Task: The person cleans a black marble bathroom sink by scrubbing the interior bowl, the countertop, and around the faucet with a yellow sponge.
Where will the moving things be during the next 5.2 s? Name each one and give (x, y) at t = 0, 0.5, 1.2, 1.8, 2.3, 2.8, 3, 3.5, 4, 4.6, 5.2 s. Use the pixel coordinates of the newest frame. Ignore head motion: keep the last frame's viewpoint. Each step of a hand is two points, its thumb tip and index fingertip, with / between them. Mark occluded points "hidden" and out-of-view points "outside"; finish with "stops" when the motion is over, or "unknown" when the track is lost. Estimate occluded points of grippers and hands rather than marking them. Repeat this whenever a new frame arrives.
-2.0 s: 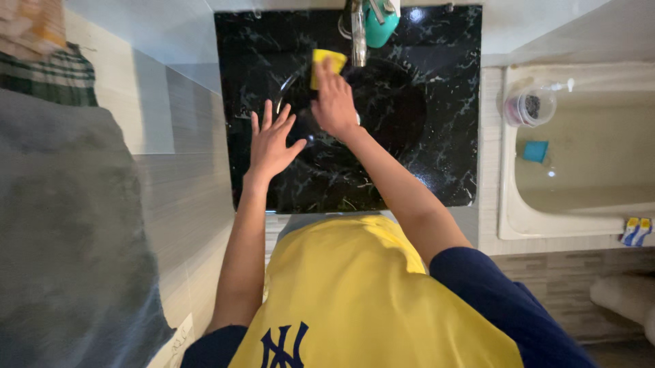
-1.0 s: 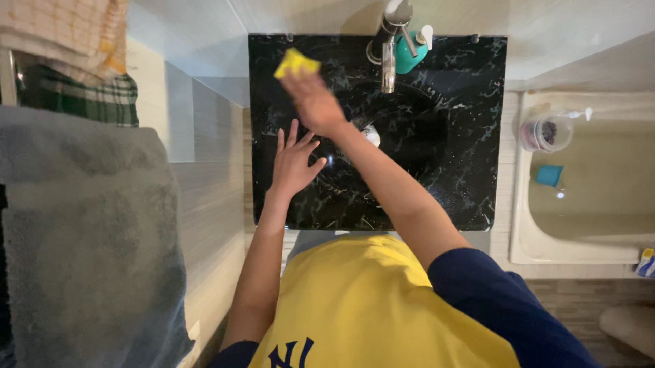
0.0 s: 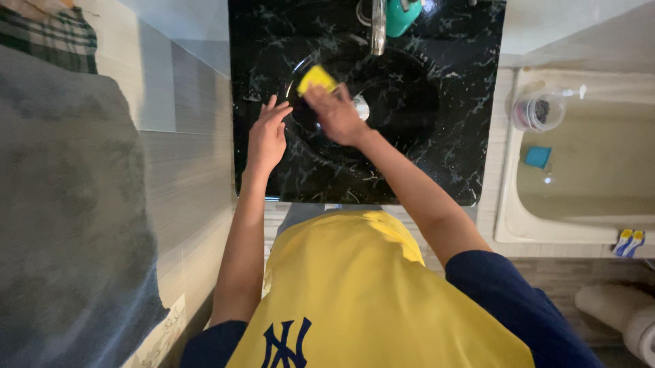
yellow sponge: (317, 83) (310, 89) (277, 101) (276, 70) (296, 51) (273, 17) (289, 55) (283, 1) (246, 75) (259, 154) (261, 178)
left hand: (283, 123)/(291, 108) (306, 112)/(313, 93) (304, 131)/(273, 98) (310, 107)/(285, 74) (325, 92)/(307, 53) (311, 58)/(290, 16) (320, 96)/(302, 56) (323, 43)/(300, 0) (287, 107)/(265, 74) (228, 179)/(216, 166) (218, 171)/(214, 159)
right hand: (324, 118)/(309, 87) (324, 129)/(306, 111) (348, 133)/(345, 119) (351, 134)/(347, 122) (351, 136)/(349, 124) (347, 139)/(344, 125) (347, 139)/(344, 123) (346, 142)/(343, 126) (313, 132)/(305, 113) (255, 203)/(237, 163) (266, 227)/(241, 192)

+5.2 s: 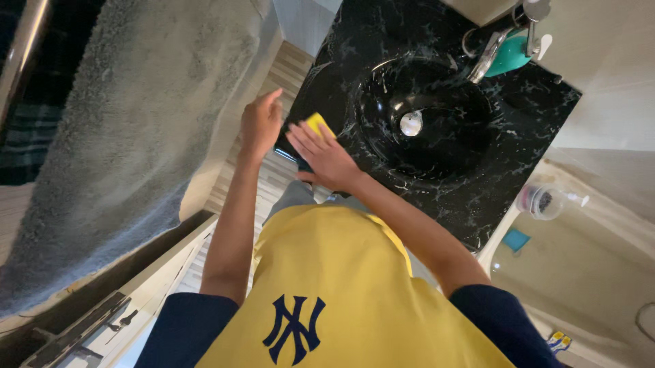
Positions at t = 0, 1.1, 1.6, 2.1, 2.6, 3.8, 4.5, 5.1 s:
yellow sponge: (317, 130) (357, 142) (382, 136) (404, 150) (373, 142) (400, 89) (452, 147) (514, 192)
left hand: (279, 104)/(282, 90) (345, 117)/(353, 107) (369, 125)/(373, 117) (358, 119)/(363, 113) (340, 109)/(345, 101) (313, 94)/(317, 84) (362, 107)/(365, 97) (423, 135)/(428, 126)
right hand: (297, 177)/(292, 133) (325, 176)/(334, 141) (359, 134)/(370, 120) (376, 157)/(386, 137) (351, 159)/(366, 128) (376, 77)/(413, 76) (421, 159)/(428, 146) (490, 189)/(514, 176)

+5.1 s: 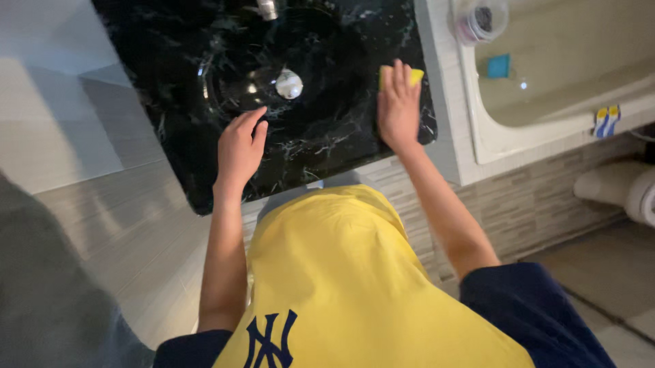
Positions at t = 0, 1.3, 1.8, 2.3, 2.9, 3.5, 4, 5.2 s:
yellow sponge: (401, 80) (301, 161) (347, 135) (366, 155) (349, 129) (373, 100) (375, 66) outside
left hand: (265, 122)/(264, 108) (294, 104)/(297, 101) (313, 116)/(316, 109) (308, 120)/(311, 114) (307, 128)/(312, 107) (319, 121)/(315, 99) (320, 125)/(312, 104) (323, 127)/(314, 107)
right hand: (381, 95)/(387, 67) (309, 183)/(286, 165) (334, 159)/(330, 141) (363, 146)/(376, 151) (326, 157)/(337, 121) (340, 133)/(357, 93) (347, 105)/(360, 61) outside

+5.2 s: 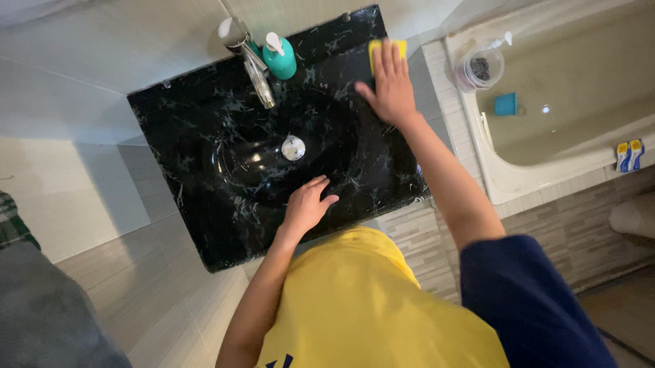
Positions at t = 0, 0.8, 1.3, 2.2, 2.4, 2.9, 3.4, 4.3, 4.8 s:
yellow sponge: (388, 56) (347, 27) (337, 42) (340, 78) (384, 40) (349, 88) (243, 131) (269, 123) (280, 136)
left hand: (336, 197)/(327, 179) (336, 196)/(326, 178) (336, 196)/(326, 177) (335, 196)/(326, 177) (335, 196)/(327, 177) (316, 199)/(310, 186) (284, 208)/(272, 192) (242, 201)/(219, 184) (237, 200)/(218, 183)
right hand: (355, 85)/(379, 44) (315, 64)/(336, 20) (316, 81)/(323, 37) (328, 127)/(326, 85) (350, 70)/(370, 28) (336, 134)/(334, 90) (262, 159)/(241, 129) (254, 148)/(257, 117) (257, 155)/(271, 127)

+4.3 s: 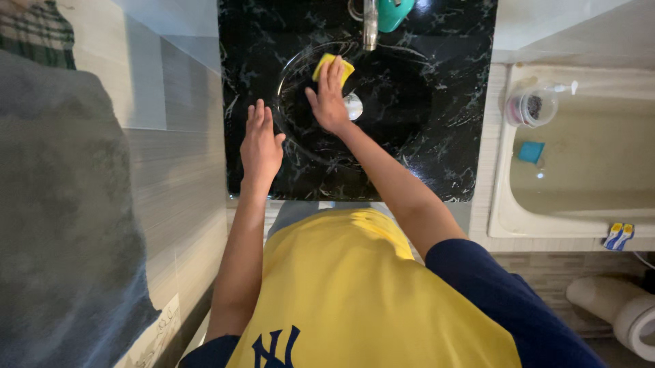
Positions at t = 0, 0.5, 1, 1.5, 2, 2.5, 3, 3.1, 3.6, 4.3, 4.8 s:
yellow sponge: (334, 71) (331, 90) (327, 118) (349, 132) (362, 147) (365, 87) (292, 111) (291, 83) (397, 123) (381, 141) (291, 100)
left hand: (281, 137)/(266, 109) (276, 134)/(266, 108) (277, 132)/(266, 105) (280, 131)/(270, 103) (280, 130)/(273, 103) (283, 133)/(275, 104) (280, 130)/(275, 101) (278, 129)/(275, 101) (282, 128)/(278, 102) (280, 129)/(279, 106) (274, 127)/(277, 99)
right hand: (306, 90)/(325, 59) (302, 100)/(326, 77) (312, 137)/(323, 116) (331, 155)/(338, 130) (352, 170)/(359, 150) (375, 112)/(355, 96) (291, 137)/(283, 109) (283, 119)/(283, 82) (374, 149)/(382, 130) (369, 154)/(369, 144) (279, 129)/(282, 93)

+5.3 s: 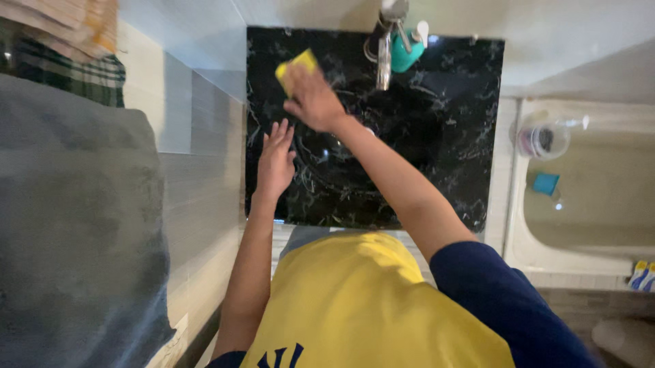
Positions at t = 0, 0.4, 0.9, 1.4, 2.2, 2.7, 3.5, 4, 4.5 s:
yellow sponge: (298, 71) (317, 57) (346, 45) (319, 45) (300, 44) (249, 49) (292, 81) (288, 68) (261, 76)
left hand: (290, 153)/(291, 127) (298, 127)/(301, 98) (362, 82)/(354, 41) (358, 83)/(337, 37) (335, 72)/(311, 36) (288, 68)/(261, 43) (324, 112)/(294, 76) (316, 93)/(292, 62) (295, 104)/(268, 71)
right hand: (289, 103)/(293, 69) (313, 96)/(317, 59) (364, 176)/(369, 148) (356, 182)/(357, 156) (350, 184)/(351, 159) (333, 184)/(331, 159) (340, 190)/(337, 167) (344, 192)/(342, 169) (348, 192)/(348, 169)

